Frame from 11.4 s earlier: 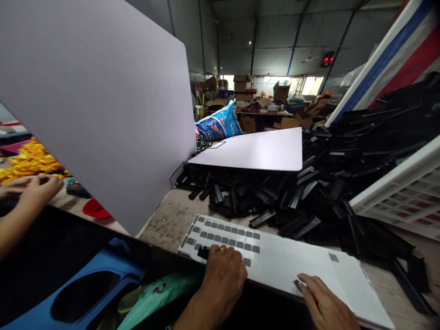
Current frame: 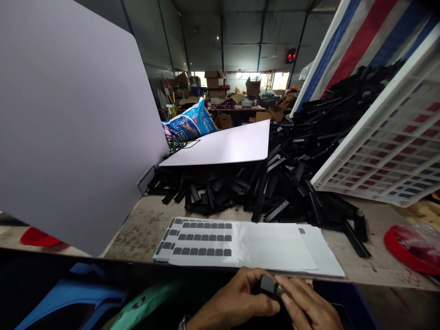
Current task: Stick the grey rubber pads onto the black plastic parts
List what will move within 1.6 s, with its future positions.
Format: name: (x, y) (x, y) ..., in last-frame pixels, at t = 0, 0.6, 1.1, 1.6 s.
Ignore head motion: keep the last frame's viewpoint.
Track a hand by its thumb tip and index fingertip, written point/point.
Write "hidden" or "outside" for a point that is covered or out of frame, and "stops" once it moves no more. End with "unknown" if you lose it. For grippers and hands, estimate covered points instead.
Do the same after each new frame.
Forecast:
small metal picking tool: hidden hidden (264, 256) (234, 240)
left hand: (280, 315)/(281, 303) (261, 283)/(262, 299) outside/(188, 310) (233, 290)/(233, 247)

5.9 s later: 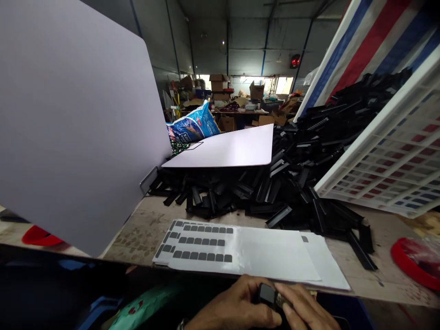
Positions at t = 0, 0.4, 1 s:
left hand: (278, 327)/(281, 314) outside/(275, 319) (209, 301)/(207, 321)

